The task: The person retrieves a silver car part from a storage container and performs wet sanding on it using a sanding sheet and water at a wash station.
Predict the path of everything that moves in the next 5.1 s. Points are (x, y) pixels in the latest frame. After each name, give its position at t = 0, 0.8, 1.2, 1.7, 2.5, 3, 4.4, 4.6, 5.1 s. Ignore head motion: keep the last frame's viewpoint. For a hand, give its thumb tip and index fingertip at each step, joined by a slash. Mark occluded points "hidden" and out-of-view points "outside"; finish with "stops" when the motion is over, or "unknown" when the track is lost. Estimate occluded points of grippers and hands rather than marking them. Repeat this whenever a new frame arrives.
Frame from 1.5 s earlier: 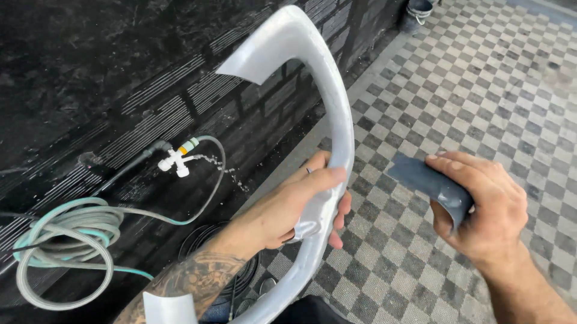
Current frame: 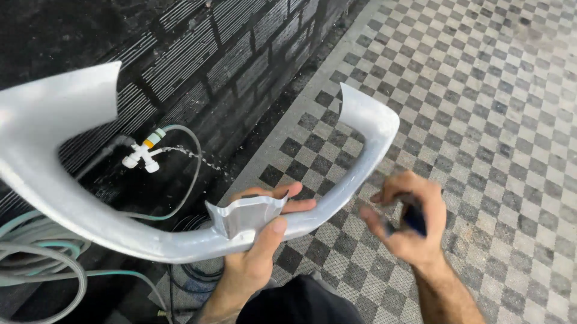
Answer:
curved silver car trim part: (216, 241) (328, 243) (323, 251) (328, 249) (314, 254) (299, 261) (295, 267) (279, 275) (161, 260)
blue-grey sanding sheet: (412, 214) (397, 231) (364, 275) (379, 252) (405, 225) (388, 206) (351, 207) (338, 211) (249, 212)
left hand: (283, 226)/(277, 190) (297, 274)/(290, 253) (281, 289)/(284, 269) (306, 295)/(291, 274) (313, 256)/(306, 232) (306, 263)/(297, 239) (294, 278)/(282, 259) (284, 285)/(268, 262) (158, 266)/(160, 246)
right hand: (364, 214)/(382, 190) (383, 222)/(396, 190) (364, 250)/(355, 227) (361, 246)/(377, 207) (394, 209)/(407, 186) (400, 224)/(383, 215) (361, 242)/(348, 214) (350, 243)/(336, 218) (272, 210)/(255, 192)

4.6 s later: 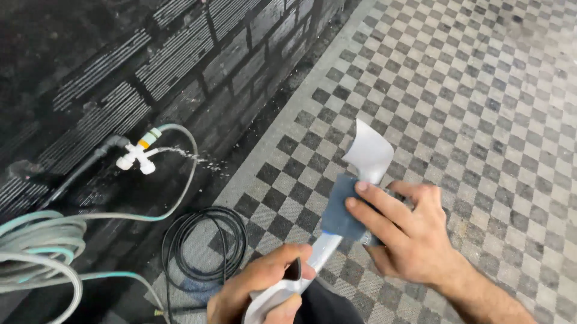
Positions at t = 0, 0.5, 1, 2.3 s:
curved silver car trim part: (293, 281) (167, 267) (70, 234) (125, 235)
blue-grey sanding sheet: (347, 209) (254, 210) (177, 173) (193, 165)
left hand: (297, 291)/(282, 269) (163, 273)/(165, 252) (68, 239)/(63, 220) (119, 281)/(87, 279)
right hand: (358, 241)/(345, 216) (278, 208)/(261, 190) (195, 183)/(171, 168) (192, 159)/(185, 158)

